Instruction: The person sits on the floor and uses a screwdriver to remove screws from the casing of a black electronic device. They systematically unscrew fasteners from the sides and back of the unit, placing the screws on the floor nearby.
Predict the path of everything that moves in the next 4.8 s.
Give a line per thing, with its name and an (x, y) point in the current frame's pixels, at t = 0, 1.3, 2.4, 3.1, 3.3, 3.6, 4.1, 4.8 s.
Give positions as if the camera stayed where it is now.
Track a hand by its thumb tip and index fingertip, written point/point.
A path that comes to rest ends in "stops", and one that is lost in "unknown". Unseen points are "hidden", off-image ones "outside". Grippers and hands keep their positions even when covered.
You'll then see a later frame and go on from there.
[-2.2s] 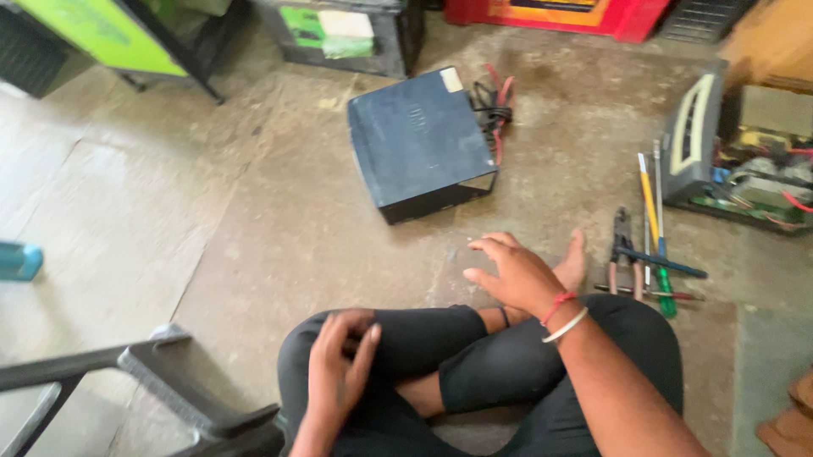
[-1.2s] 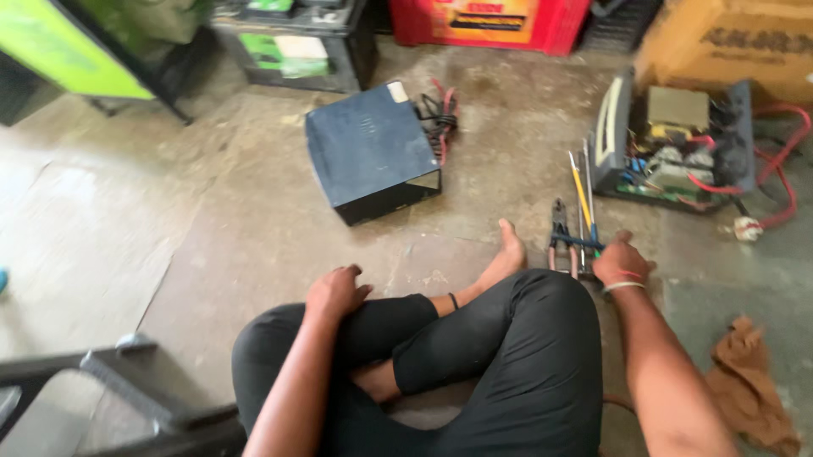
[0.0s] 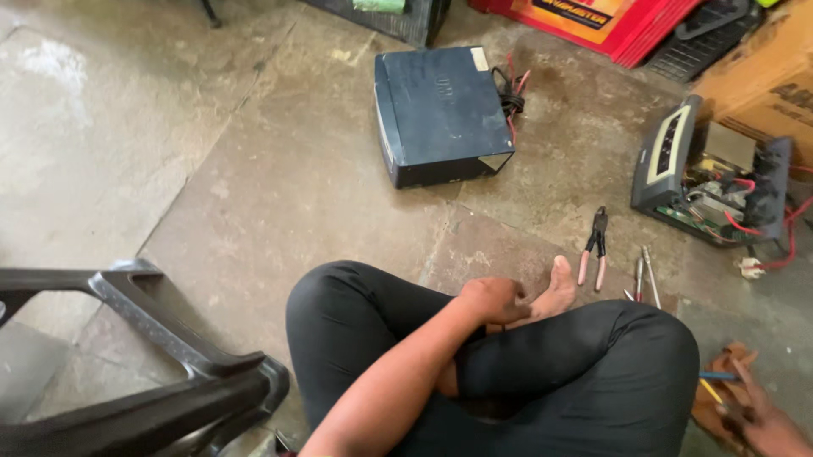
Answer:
yellow screwdriver with green handle: (715, 395) (455, 253) (455, 252) (457, 247) (456, 250) (448, 251) (450, 253) (455, 248)
dark blue slim tool: (719, 376) (598, 291) stops
left hand: (528, 313)/(519, 295) (428, 188)/(430, 179) (441, 186)/(435, 200) (440, 184)/(436, 197) (438, 187)/(438, 197) (443, 188)/(435, 204) (437, 188)/(437, 200) (443, 183)/(440, 196)
right hand: (706, 397)/(729, 355) (466, 288)/(466, 280) (465, 286)/(454, 283) (477, 271)/(461, 270) (460, 278)/(461, 274) (457, 288)/(453, 275) (454, 298)/(449, 289) (457, 288)/(453, 283)

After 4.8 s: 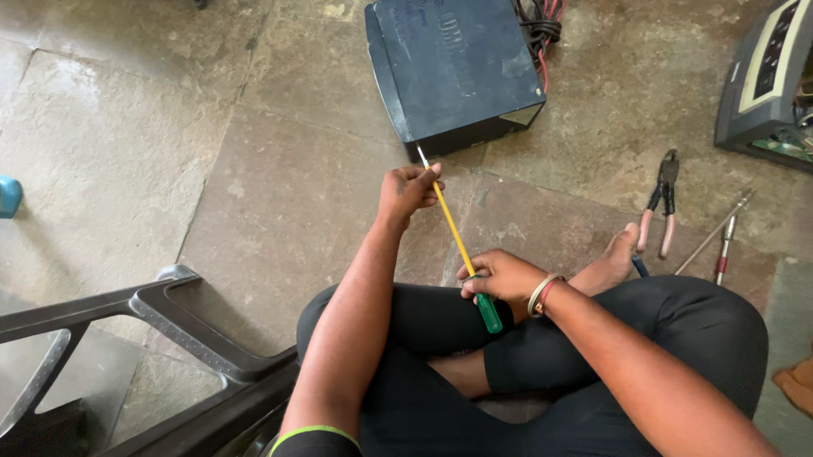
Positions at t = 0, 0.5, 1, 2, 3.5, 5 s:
yellow screwdriver with green handle: (457, 240) (457, 240) (455, 238) (456, 241) (479, 265) (488, 270)
left hand: (437, 166)/(437, 178) (439, 169)/(432, 184) (433, 165)/(436, 177) (434, 168)/(440, 178) (317, 221)/(313, 217) unknown
right hand: (463, 287)/(461, 278) (463, 281)/(461, 278) (461, 292)/(468, 266) (459, 262)/(462, 264) (479, 272)/(494, 280) (495, 286)/(506, 280)

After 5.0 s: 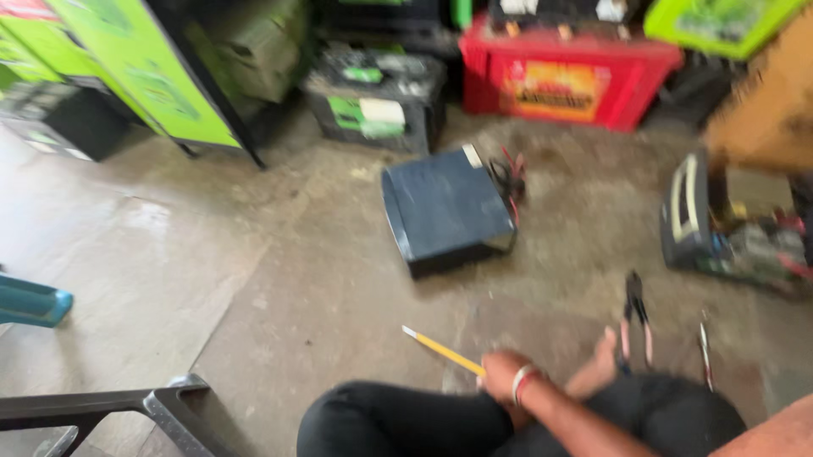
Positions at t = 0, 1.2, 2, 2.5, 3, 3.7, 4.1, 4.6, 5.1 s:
yellow screwdriver with green handle: (473, 368) (454, 342) stops
left hand: outside/(726, 365) (429, 289)/(424, 299) (440, 290)/(438, 287) (442, 290)/(422, 278) (438, 288)/(426, 280) (440, 292)/(430, 298) (439, 289)/(431, 298) (435, 287)/(430, 296) (431, 287)/(434, 293)
right hand: (479, 383)/(490, 379) (455, 348)/(453, 361) (459, 345)/(455, 359) (467, 366)/(460, 362) (462, 364)/(455, 365) (461, 361)/(453, 364) (463, 350)/(449, 354) (451, 344)/(453, 346) (459, 370)/(461, 359)

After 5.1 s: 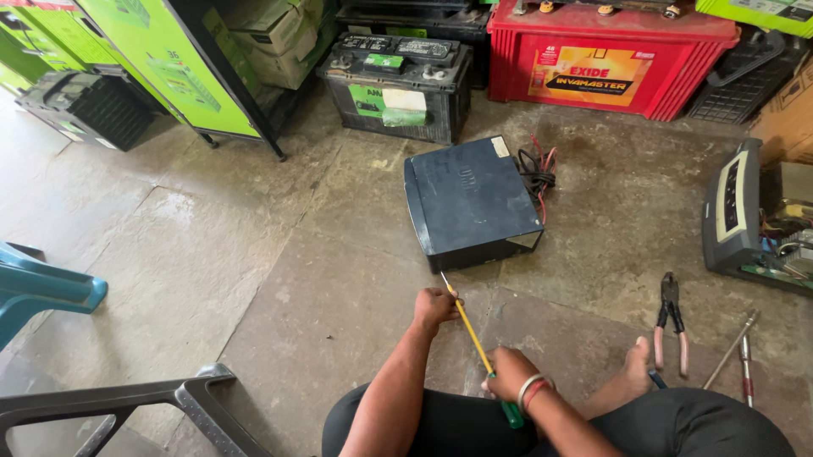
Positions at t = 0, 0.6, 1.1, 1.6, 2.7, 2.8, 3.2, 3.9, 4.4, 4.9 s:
yellow screwdriver with green handle: (480, 349) (473, 349) (472, 338) (480, 343) (534, 335) (553, 328) (563, 311) (708, 272) (574, 298) (523, 348)
left hand: (454, 292)/(457, 297) (459, 292)/(454, 302) (455, 284)/(456, 292) (452, 288)/(457, 289) (373, 306)/(368, 302) (332, 318)/(329, 315) (316, 338)/(311, 332) (496, 254)/(500, 214) (485, 280)/(486, 273) (503, 290)/(502, 281)
right hand: (484, 382)/(486, 370) (470, 383)/(478, 363) (468, 347)/(471, 356) (480, 341)/(472, 347) (539, 344)/(534, 332) (552, 337)/(549, 324) (568, 324)/(562, 312) (704, 258)/(687, 253) (574, 301)/(558, 311) (518, 347)/(513, 353)

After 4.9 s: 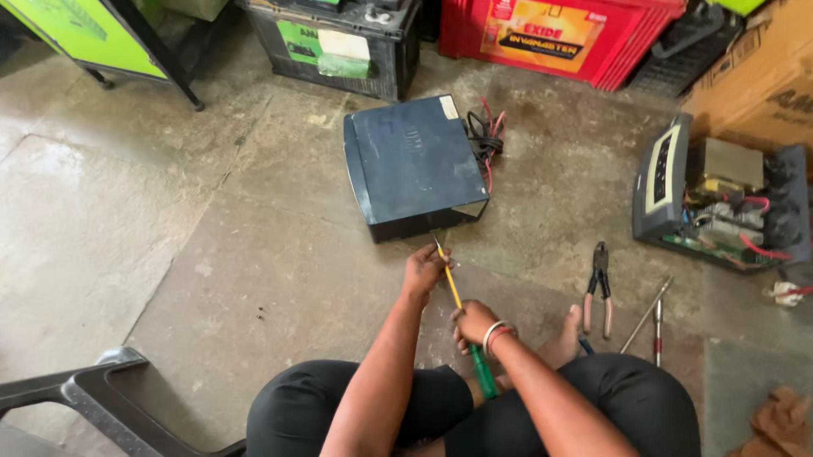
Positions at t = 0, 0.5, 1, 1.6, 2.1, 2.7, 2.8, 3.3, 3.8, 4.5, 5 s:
left hand: (446, 258)/(445, 249) (450, 262)/(450, 249) (451, 261)/(433, 242) (457, 265)/(450, 273) stops
right hand: (457, 315)/(452, 321) (457, 309)/(454, 318) (470, 353)/(462, 339) (458, 354)/(473, 336) (463, 341)/(466, 345) (462, 348)/(468, 347) (461, 352)/(470, 347) (453, 358)/(463, 348) (459, 326)/(469, 333) (463, 339)/(458, 336) (462, 347)/(467, 341)

